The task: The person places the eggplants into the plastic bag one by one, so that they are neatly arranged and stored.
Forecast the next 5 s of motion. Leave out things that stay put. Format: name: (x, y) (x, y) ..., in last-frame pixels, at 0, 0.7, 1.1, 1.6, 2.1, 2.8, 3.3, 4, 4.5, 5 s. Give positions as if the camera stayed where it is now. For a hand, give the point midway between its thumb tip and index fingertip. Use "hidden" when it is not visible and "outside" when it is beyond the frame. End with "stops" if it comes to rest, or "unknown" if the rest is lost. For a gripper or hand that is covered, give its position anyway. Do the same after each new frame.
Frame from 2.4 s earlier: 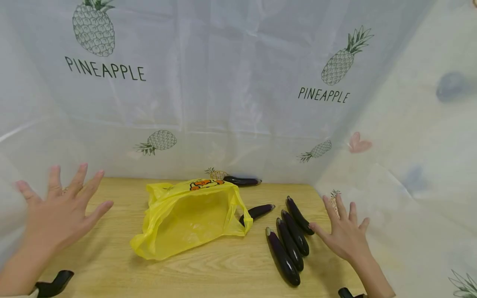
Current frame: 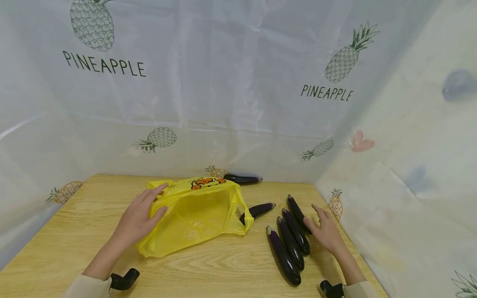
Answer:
dark purple eggplant: (298, 214) (298, 214) (299, 214) (297, 213) (294, 212) (294, 212) (292, 207) (263, 203) (242, 209) (232, 205)
left hand: (165, 199) (166, 191) (166, 189) (164, 191) (164, 192) (166, 195) stops
right hand: (312, 214) (309, 218) (308, 222) (306, 222) (305, 221) (304, 223) (302, 217) (272, 214) (251, 221) (235, 212)

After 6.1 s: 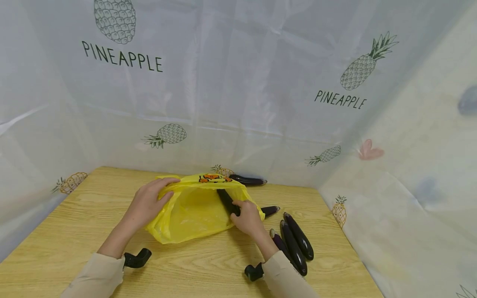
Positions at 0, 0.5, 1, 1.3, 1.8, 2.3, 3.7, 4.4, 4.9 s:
right hand: (233, 211) (231, 208) (229, 206) (229, 206) (228, 205) (230, 207) (306, 230) (305, 243) (304, 245)

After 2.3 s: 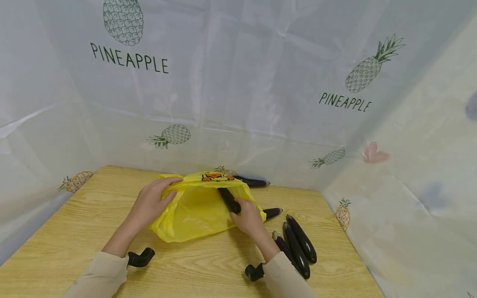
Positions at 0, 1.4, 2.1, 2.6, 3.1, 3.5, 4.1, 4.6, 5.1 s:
dark purple eggplant: (303, 238) (303, 238) (302, 237) (301, 236) (301, 236) (303, 232) (291, 218) (268, 214) (249, 212)
right hand: (233, 208) (309, 232) (308, 246) (307, 248) (308, 246) (310, 241) (298, 229) (273, 220) (252, 217)

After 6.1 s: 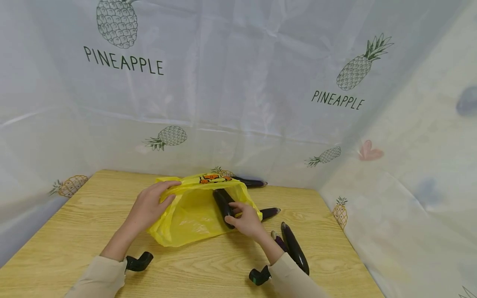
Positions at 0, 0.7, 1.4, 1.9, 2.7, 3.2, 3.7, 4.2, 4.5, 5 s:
dark purple eggplant: (224, 207) (224, 210) (220, 202) stops
right hand: (227, 214) (227, 216) (225, 210) (222, 206) (224, 206) (224, 207) (232, 208) (267, 214) (285, 222) (302, 235)

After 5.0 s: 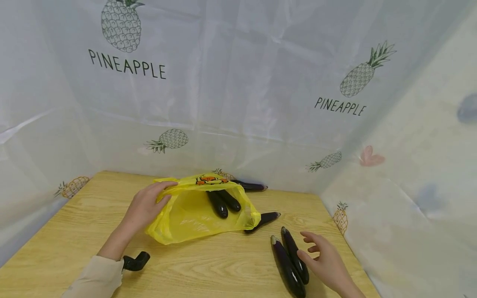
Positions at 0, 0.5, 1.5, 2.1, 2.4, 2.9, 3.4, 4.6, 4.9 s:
dark purple eggplant: (294, 254) (294, 254) (297, 250) (297, 248) (295, 248) (293, 237) (274, 223) (230, 209) (224, 208)
right hand: (301, 245) (302, 251) (300, 259) (301, 258) (301, 257) (297, 247) (278, 233) (231, 217) (225, 215)

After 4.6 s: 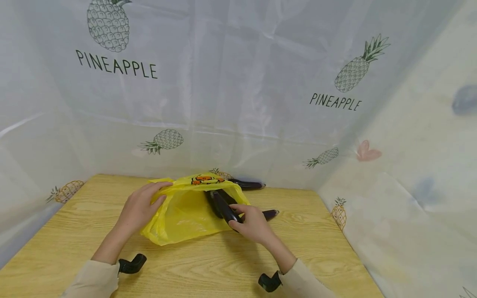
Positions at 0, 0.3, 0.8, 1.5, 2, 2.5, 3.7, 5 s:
dark purple eggplant: (225, 210) (219, 209) (213, 208) (208, 211) (206, 207) stops
right hand: (229, 217) (223, 215) (214, 214) (208, 218) (208, 216) (207, 213) (208, 213) (231, 215)

